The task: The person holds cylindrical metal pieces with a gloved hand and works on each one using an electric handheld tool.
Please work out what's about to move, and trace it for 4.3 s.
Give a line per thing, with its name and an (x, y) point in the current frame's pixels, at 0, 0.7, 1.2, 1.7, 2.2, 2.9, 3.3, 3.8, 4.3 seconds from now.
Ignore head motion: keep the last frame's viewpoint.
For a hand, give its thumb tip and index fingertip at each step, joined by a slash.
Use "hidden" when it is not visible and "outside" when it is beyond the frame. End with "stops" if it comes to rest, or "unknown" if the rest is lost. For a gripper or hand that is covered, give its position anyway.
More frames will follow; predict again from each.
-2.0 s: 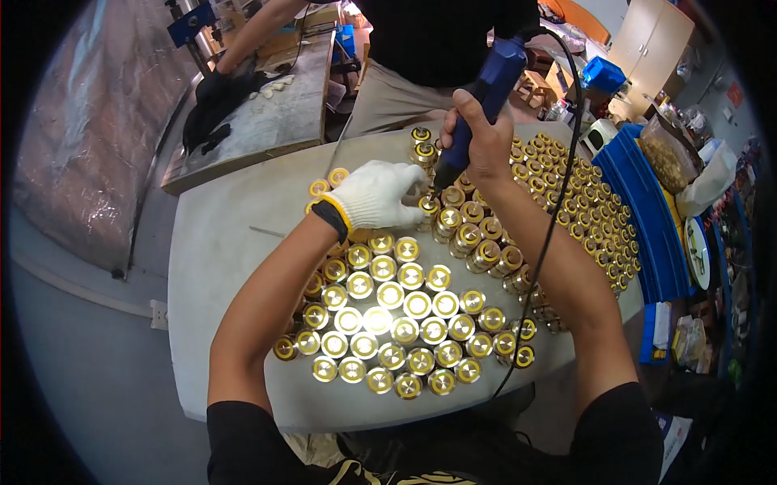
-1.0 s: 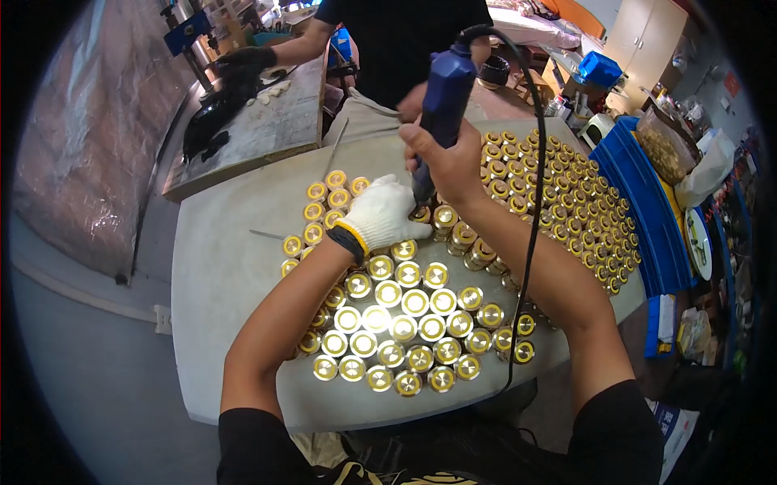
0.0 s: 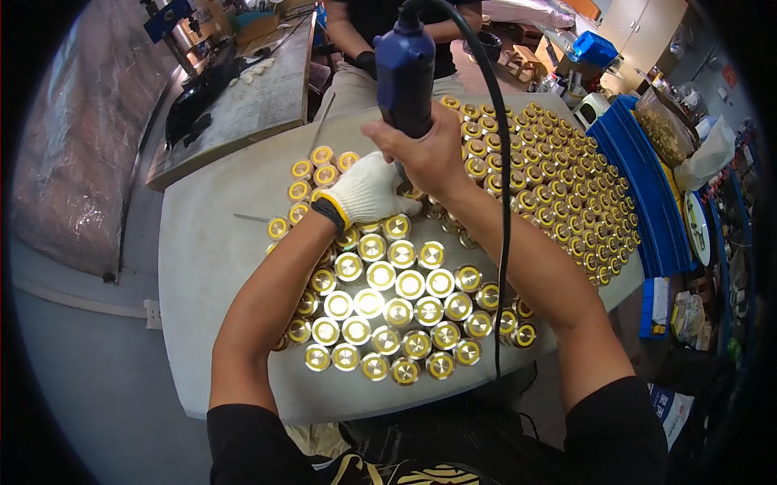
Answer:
blue corded electric rotary tool: (407, 91) (500, 83) (491, 91) (492, 95) (490, 98) (454, 93) (471, 98) (485, 107) (490, 106)
left hand: (416, 203)/(405, 175) (415, 205)/(408, 185) (441, 210)/(418, 187) (442, 221)/(416, 198) (447, 221)/(420, 196) (443, 221)/(418, 205) (448, 223)/(422, 200) stops
right hand: (364, 126)/(381, 127) (461, 67)/(460, 89) (455, 88)/(456, 108) (447, 105)/(449, 113) (443, 109)/(445, 116) (411, 131)/(422, 130) (428, 136)/(433, 131) (440, 125)/(441, 133) (448, 112)/(454, 128)

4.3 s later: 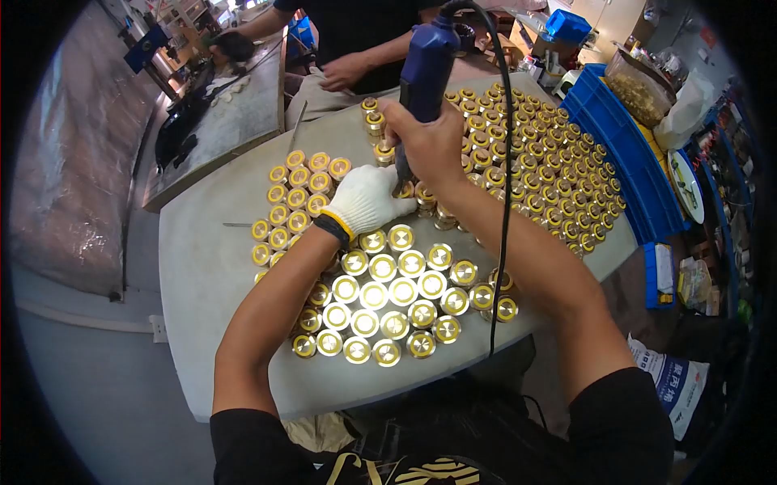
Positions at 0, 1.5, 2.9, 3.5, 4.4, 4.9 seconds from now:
blue corded electric rotary tool: (424, 87) (413, 109) (495, 88) (461, 98) (440, 103) (433, 107)
left hand: (414, 203)/(392, 187) (434, 216)/(417, 199) (434, 233)/(429, 187) (437, 224)/(417, 200) (438, 223)/(406, 212) (434, 220)/(415, 204)
right hand: (384, 100)/(395, 114) (386, 154)/(401, 138) (461, 102)/(451, 106) (437, 134)/(428, 132) (409, 151)/(412, 147) (388, 140)/(398, 146)

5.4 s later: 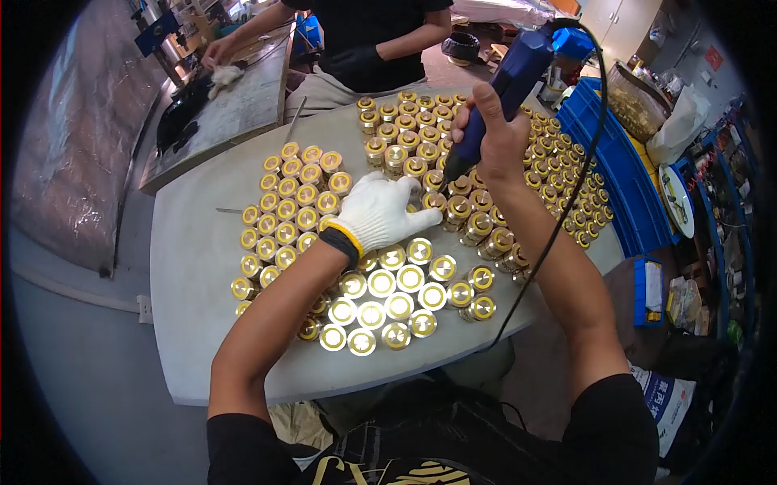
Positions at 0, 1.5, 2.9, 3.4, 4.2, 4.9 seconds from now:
blue corded electric rotary tool: (498, 99) (488, 113) (540, 118) (530, 122) (501, 122) (513, 131)
brass cylinder with yellow ring: hidden (460, 212) (460, 212) (462, 210) (461, 221) (459, 228)
left hand: (429, 220)/(408, 198) (450, 232)/(419, 219) (448, 229)/(429, 210) (464, 224)/(442, 207) (467, 235)/(449, 215) (465, 233)/(449, 217)
right hand: (478, 84)/(471, 106) (451, 125)/(453, 133) (508, 105)/(497, 119) (504, 112)/(495, 127) (456, 155)/(463, 154) (461, 140)/(468, 149)

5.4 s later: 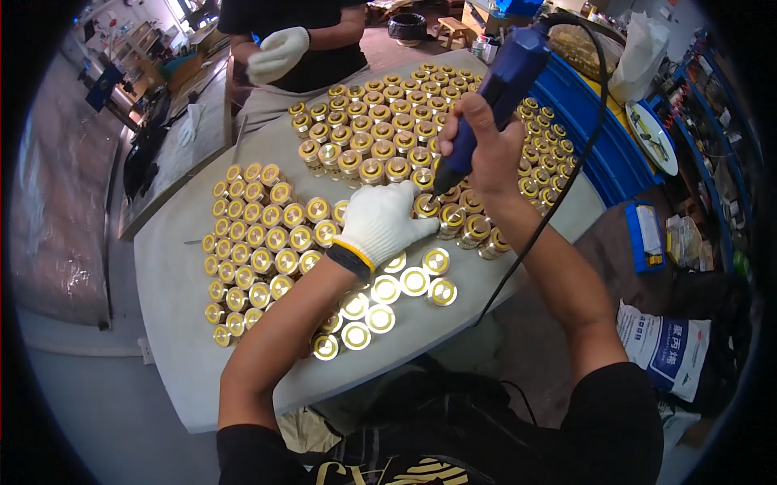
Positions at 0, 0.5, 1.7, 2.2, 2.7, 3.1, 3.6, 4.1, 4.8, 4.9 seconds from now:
blue corded electric rotary tool: (494, 103) (490, 108) (487, 108) (480, 114) (458, 119) (442, 119) (464, 117) (546, 122) (517, 115) (515, 112)
brass cylinder with yellow ring: (426, 209) (427, 220) (428, 223) (428, 225) (429, 224) (429, 224) (430, 225) hidden hidden hidden
left hand: (432, 225)/(407, 202) (428, 232)/(407, 209) (430, 238)/(413, 209) (432, 239)/(415, 220) (434, 239)/(415, 212) (436, 238)/(417, 212) (434, 239)/(421, 216) (459, 233)/(427, 216) (465, 239)/(441, 221) (464, 240)/(441, 220)
right hand: (460, 95)/(454, 113) (457, 116)/(446, 126) (456, 151)/(435, 134) (452, 166)/(431, 145) (408, 190)/(418, 176) (398, 172)/(406, 168) (416, 144)/(426, 149) (521, 119)/(501, 132) (471, 138)/(477, 144) (468, 142)/(474, 145)

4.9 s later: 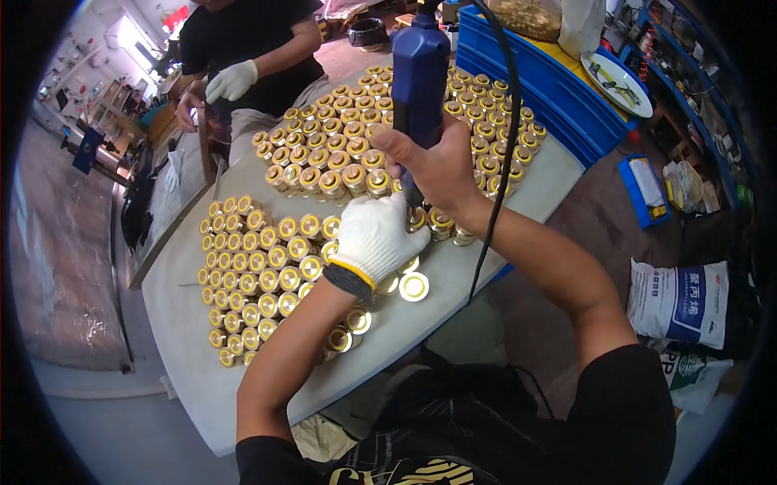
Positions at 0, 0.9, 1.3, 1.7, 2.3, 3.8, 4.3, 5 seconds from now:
blue corded electric rotary tool: (418, 95) (404, 116) (388, 134) (421, 204) (498, 104) (468, 124) (462, 140) (476, 138)
left hand: (423, 230)/(397, 215) (423, 234)/(401, 222) (421, 222)/(413, 204) (425, 239)/(403, 214) (438, 241)/(420, 215) (452, 247)/(427, 236) (454, 248)/(435, 227) (454, 245)/(431, 227)
right hand: (368, 138)/(391, 138) (360, 162)/(378, 159) (353, 172)/(374, 159) (384, 139)/(397, 145) (456, 101)/(457, 113) (406, 170)/(427, 151) (402, 196)/(422, 167) (419, 185)/(431, 182)

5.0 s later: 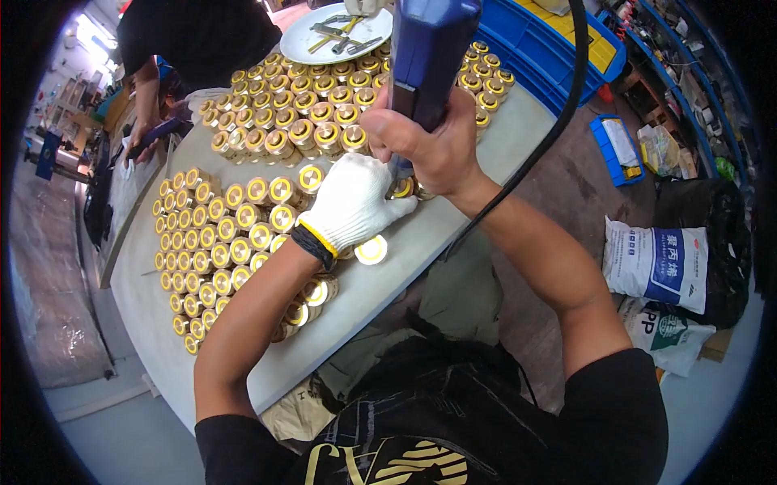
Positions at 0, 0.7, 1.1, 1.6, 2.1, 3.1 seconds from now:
blue corded electric rotary tool: (425, 67) (505, 55) (515, 59) (506, 63) (481, 68) (495, 94)
left hand: (412, 199)/(386, 180) (396, 211)/(388, 187) (427, 197)/(419, 161) (428, 201)/(411, 175) (434, 211)/(415, 184) (432, 210)/(416, 187)
right hand: (357, 124)/(374, 122) (449, 54)/(437, 68) (475, 54)/(465, 70) (464, 87)/(443, 84) (412, 127)/(419, 115) (414, 120)/(432, 117)

